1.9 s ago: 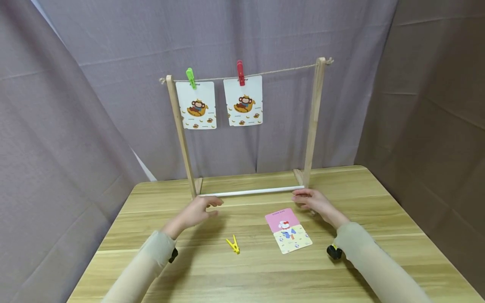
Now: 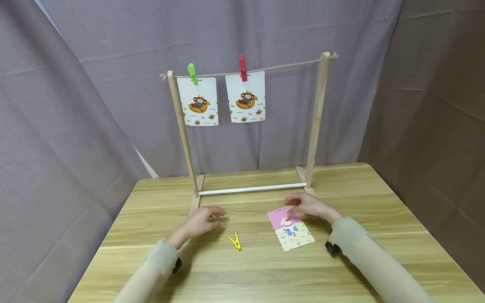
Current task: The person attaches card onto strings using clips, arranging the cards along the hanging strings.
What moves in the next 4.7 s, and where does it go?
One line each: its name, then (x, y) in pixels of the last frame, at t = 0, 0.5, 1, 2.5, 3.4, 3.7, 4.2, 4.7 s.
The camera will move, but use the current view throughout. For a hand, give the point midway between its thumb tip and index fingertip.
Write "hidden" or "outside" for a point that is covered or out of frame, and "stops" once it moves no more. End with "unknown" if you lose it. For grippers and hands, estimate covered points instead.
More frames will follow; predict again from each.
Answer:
left hand: (233, 218) (235, 221) (235, 223) (242, 232) (245, 235) stops
right hand: (293, 206) (294, 211) (295, 214) (297, 216) (296, 214) (296, 213) (297, 210) (299, 209)

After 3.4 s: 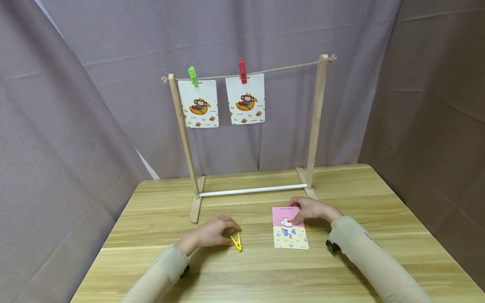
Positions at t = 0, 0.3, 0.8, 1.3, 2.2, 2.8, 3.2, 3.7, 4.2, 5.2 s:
pink and yellow cartoon card: (289, 227) (289, 227) (289, 225) (290, 222) (288, 213) (289, 205) (289, 204) (291, 202) (291, 198) (294, 176)
yellow clothespin: (237, 242) (237, 243) (237, 243) (237, 242) (236, 238) (236, 234) (235, 229) (235, 221) (236, 212) (240, 197)
left hand: (246, 236) (245, 237) (247, 238) (246, 238) (243, 235) (242, 232) (242, 227) (242, 219) (243, 211) (246, 196)
right hand: (297, 215) (296, 214) (297, 211) (299, 210) (301, 199) (303, 194) (303, 193) (304, 191) (305, 187) (309, 166)

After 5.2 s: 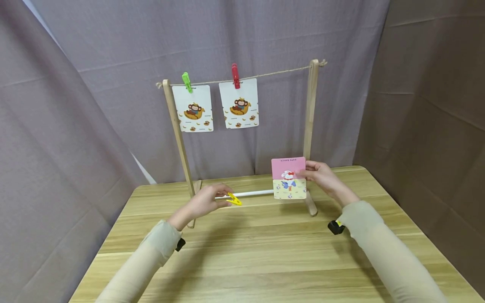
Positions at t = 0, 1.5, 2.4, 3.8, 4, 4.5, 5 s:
pink and yellow cartoon card: (289, 178) (289, 135) (291, 108) (287, 101) stops
yellow clothespin: (235, 200) (235, 202) (236, 204) (235, 198) (236, 193) (236, 175) (243, 150)
left hand: (241, 199) (241, 200) (243, 203) (241, 196) (243, 191) (242, 172) (248, 147)
right hand: (303, 169) (303, 125) (307, 98) (303, 90) stops

